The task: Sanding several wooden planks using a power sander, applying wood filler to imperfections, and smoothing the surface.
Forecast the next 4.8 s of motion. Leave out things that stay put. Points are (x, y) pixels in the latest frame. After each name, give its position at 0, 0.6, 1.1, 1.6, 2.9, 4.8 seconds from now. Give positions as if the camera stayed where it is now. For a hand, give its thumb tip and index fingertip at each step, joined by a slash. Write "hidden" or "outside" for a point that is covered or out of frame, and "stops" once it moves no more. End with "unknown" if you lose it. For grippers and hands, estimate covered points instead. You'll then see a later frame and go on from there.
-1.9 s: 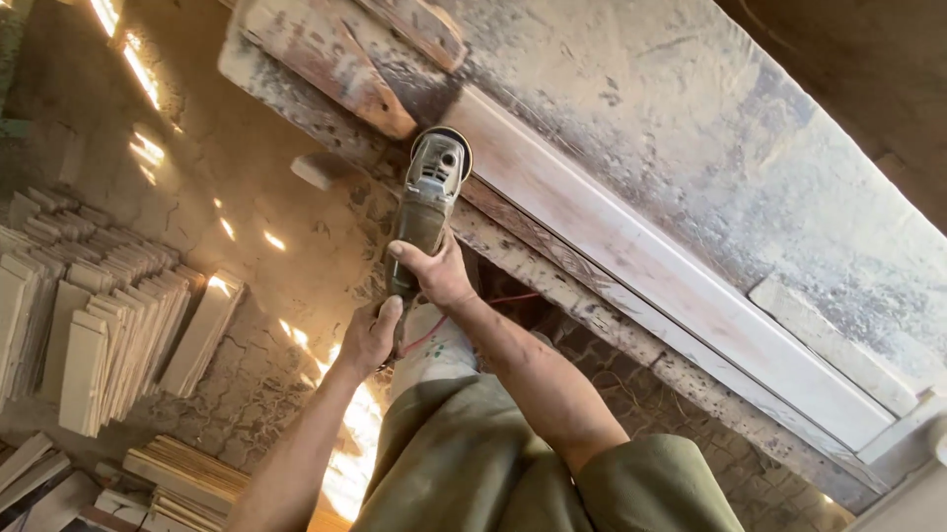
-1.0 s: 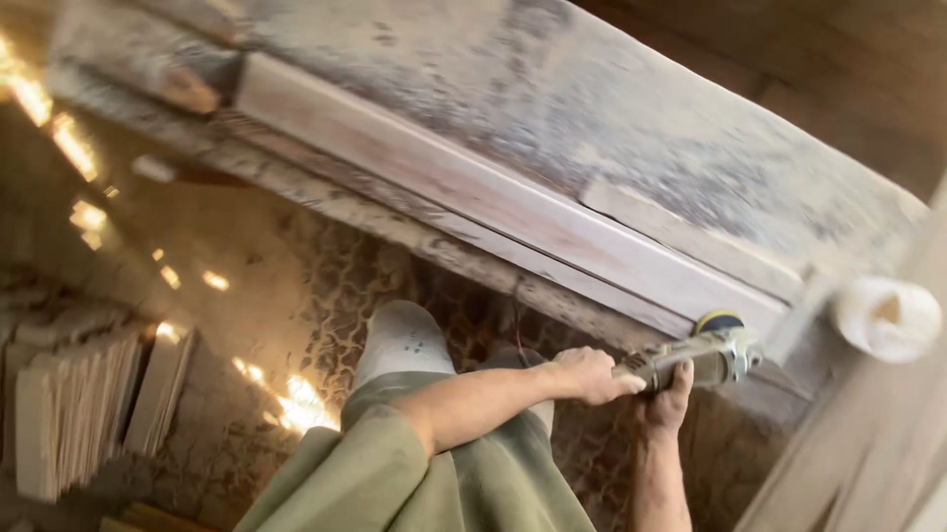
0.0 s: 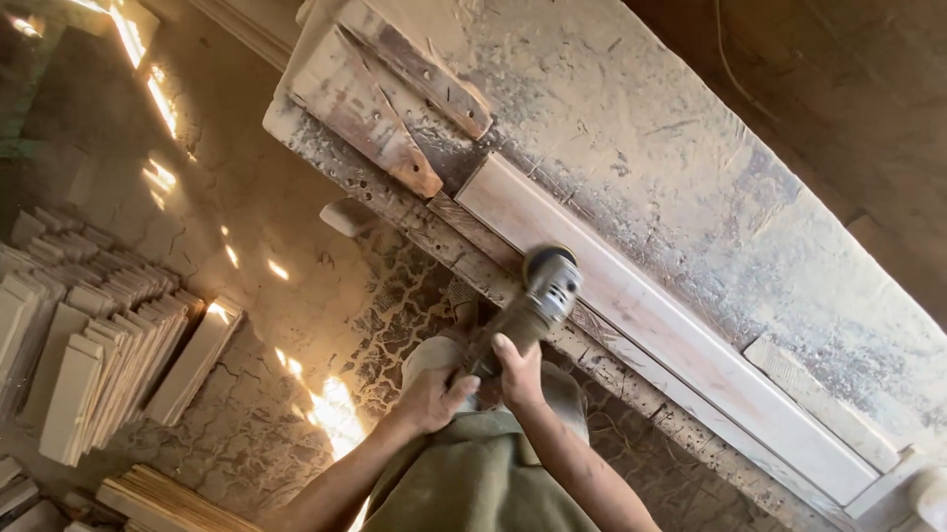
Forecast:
green power sander with yellow disc: (525, 315) (528, 294) (805, 523) (698, 437) (597, 474) (757, 450)
pale wooden plank: (654, 322) (654, 322) (654, 322) (654, 322) (654, 322) (338, 133)
left hand: (474, 381)/(457, 400) (478, 362)/(467, 393) (740, 531)/(699, 525) (630, 465)/(588, 462) (531, 324)/(532, 282) (325, 99)/(309, 123)
right hand: (486, 335)/(496, 321) (485, 320)/(503, 300) (738, 486)/(730, 473) (656, 425)/(651, 415) (551, 486)/(586, 419) unknown

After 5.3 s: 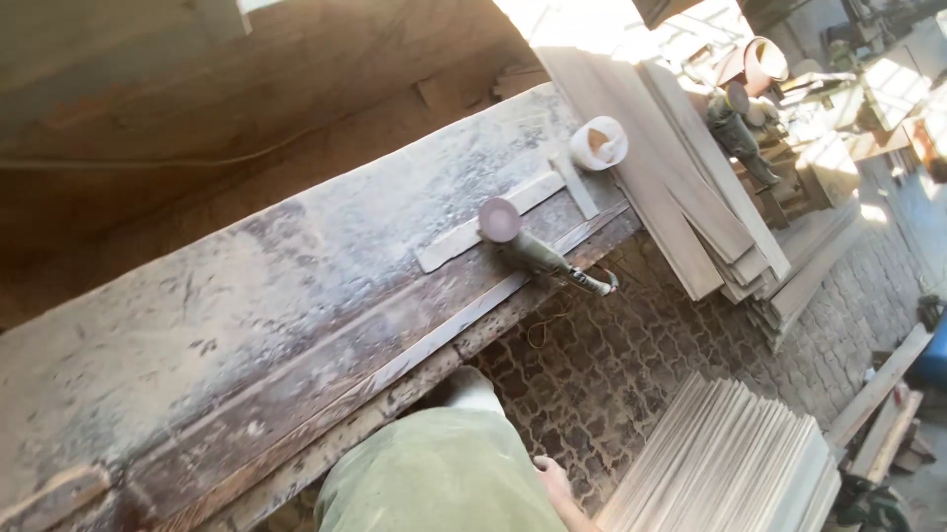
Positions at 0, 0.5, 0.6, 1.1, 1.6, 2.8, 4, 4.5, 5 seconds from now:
green power sander with yellow disc: (539, 257) (539, 257) (539, 257) (548, 239) (564, 244) (438, 522) (618, 220) (620, 286) (604, 270)
light brown wooden plank: (621, 148) (621, 148) (621, 148) (638, 125) (673, 89) (406, 300) (457, 309) stops
right hand: (528, 460)/(536, 455) (659, 291)/(691, 271) (669, 269)/(704, 242) (698, 232)/(735, 193) (750, 224)/(783, 185) (559, 233)/(534, 190) (673, 234)/(611, 211) (670, 271)/(635, 276) (636, 274)/(612, 268)

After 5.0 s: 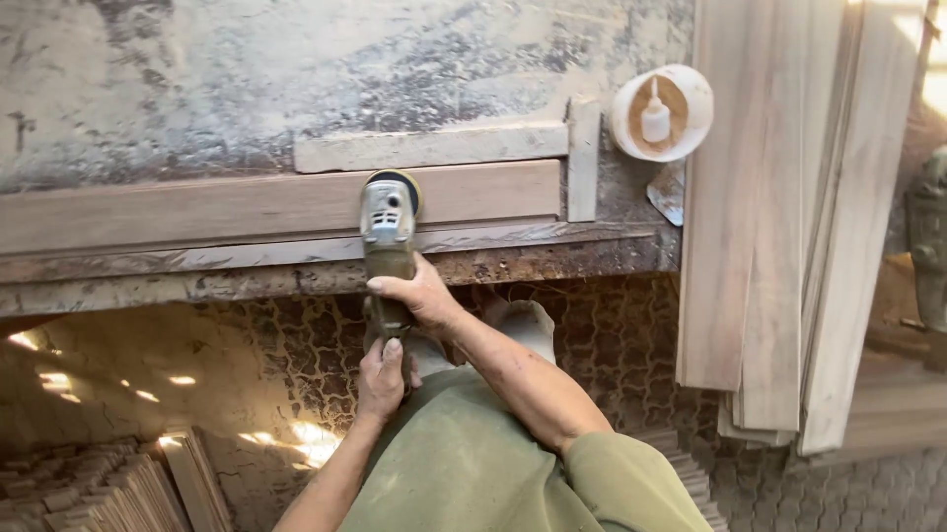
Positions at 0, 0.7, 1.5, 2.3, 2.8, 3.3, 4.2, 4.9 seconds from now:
green power sander with yellow disc: (389, 259) (498, 240) (480, 259) (358, 203) (0, 246) (155, 230) (251, 230) (57, 265)
left hand: (401, 336)/(417, 366) (481, 310)/(484, 341) (461, 333)/(469, 363) (328, 281)/(342, 310) (15, 316)/(73, 351) (139, 304)/(168, 354) (205, 305)/(241, 333) (38, 335)/(94, 373)
right hand: (369, 289)/(381, 262) (473, 260)/(489, 235) (446, 289)/(466, 260) (328, 231)/(341, 217) outside/(8, 258) (127, 252)/(155, 231) (249, 250)/(270, 234) (25, 294)/(54, 273)

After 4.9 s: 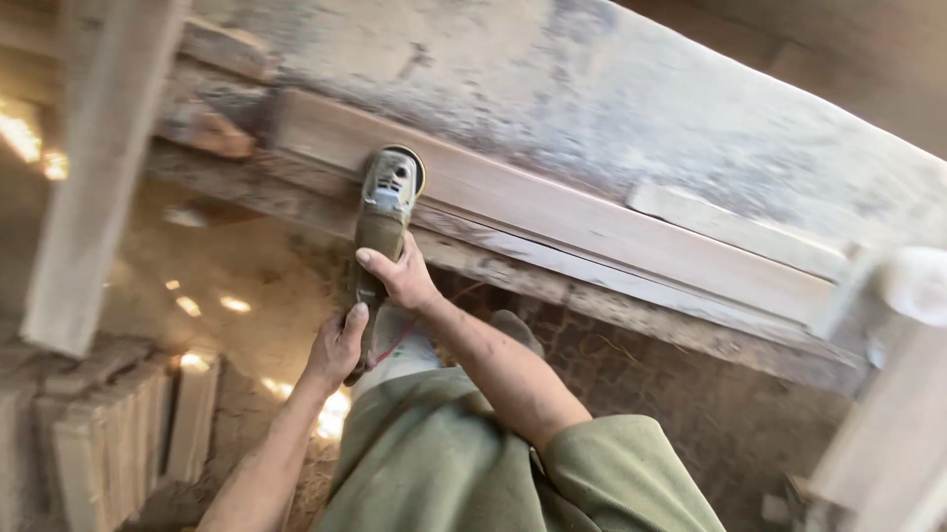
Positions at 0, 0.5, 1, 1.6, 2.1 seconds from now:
green power sander with yellow disc: (380, 233) (728, 309) (554, 273) (252, 234) (570, 303)
left hand: (362, 300)/(375, 342) (683, 353)/(654, 364) (518, 332)/(496, 347) (264, 311)/(292, 341) (526, 361)/(502, 369)
right hand: (352, 255)/(363, 237) (712, 307)/(699, 301) (534, 285)/(537, 269) (228, 270)/(243, 251) (575, 302)/(553, 287)

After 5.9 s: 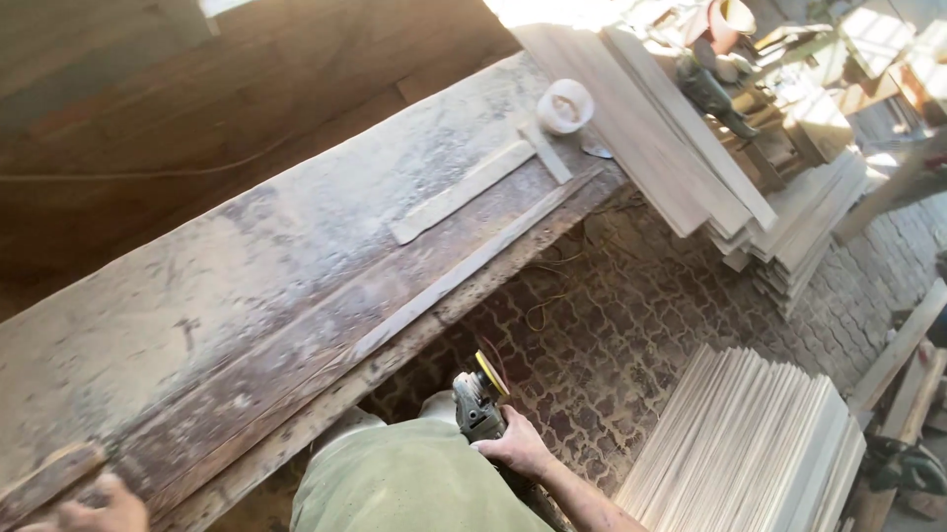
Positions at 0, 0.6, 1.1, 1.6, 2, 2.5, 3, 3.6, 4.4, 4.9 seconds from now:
green power sander with yellow disc: (488, 429) (573, 385) (649, 250) (639, 131) (653, 130) (653, 130) (653, 130) (653, 130) (653, 130) (643, 143)
pinkish-brown wooden plank: (604, 111) (604, 111) (604, 111) (604, 111) (630, 77) (664, 71) (487, 194) (401, 274) (430, 234) (471, 247)
left hand: (128, 463)/(105, 489) (369, 311)/(334, 326) (379, 304)/(350, 325) (480, 291)/(460, 321) (525, 349)/(501, 364) (558, 295)/(542, 314) (542, 270)/(532, 291) (396, 327)/(382, 336) (382, 294)/(378, 290) (544, 269)/(536, 269)
right hand: (477, 448)/(489, 417) (560, 408)/(564, 396) (623, 267)/(625, 266) (619, 155)/(637, 137) (675, 182)/(691, 135) (726, 152)/(734, 113) (626, 181)/(609, 170) (533, 208)/(508, 186) (556, 182)/(539, 162) (623, 165)/(647, 138)

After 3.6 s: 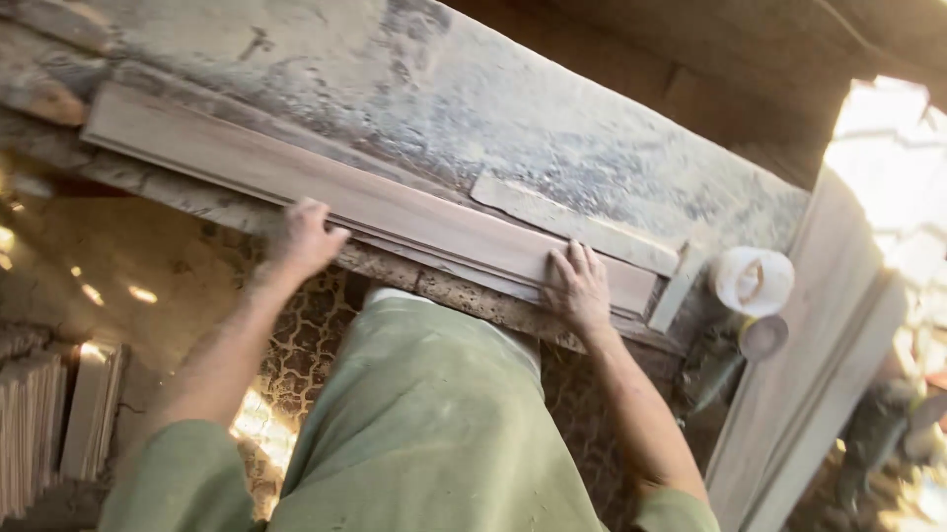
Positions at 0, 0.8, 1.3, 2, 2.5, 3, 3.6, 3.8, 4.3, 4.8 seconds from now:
green power sander with yellow disc: (716, 364) (716, 364) (707, 366) (674, 404) (584, 416) (564, 362) (588, 352) (535, 345) (591, 356) (502, 337)
pinkish-brown wooden plank: (377, 210) (435, 213) (450, 261) stops
left hand: (339, 234)/(325, 226) (368, 201)/(371, 195) (490, 337)/(483, 330) (638, 473)/(622, 454) (563, 489)/(556, 461) (531, 422)/(504, 418) (550, 409)/(538, 423) (516, 408)/(508, 424) (552, 406)/(526, 410) (471, 403)/(463, 434)
right hand: (549, 292)/(553, 255) (595, 299)/(606, 271) (671, 356)/(720, 367) (685, 406)/(672, 365) (592, 390)/(567, 369) (538, 380)/(539, 359) (551, 363)/(553, 341) (504, 363)/(504, 341) (564, 362)/(565, 343) (465, 360)/(472, 336)

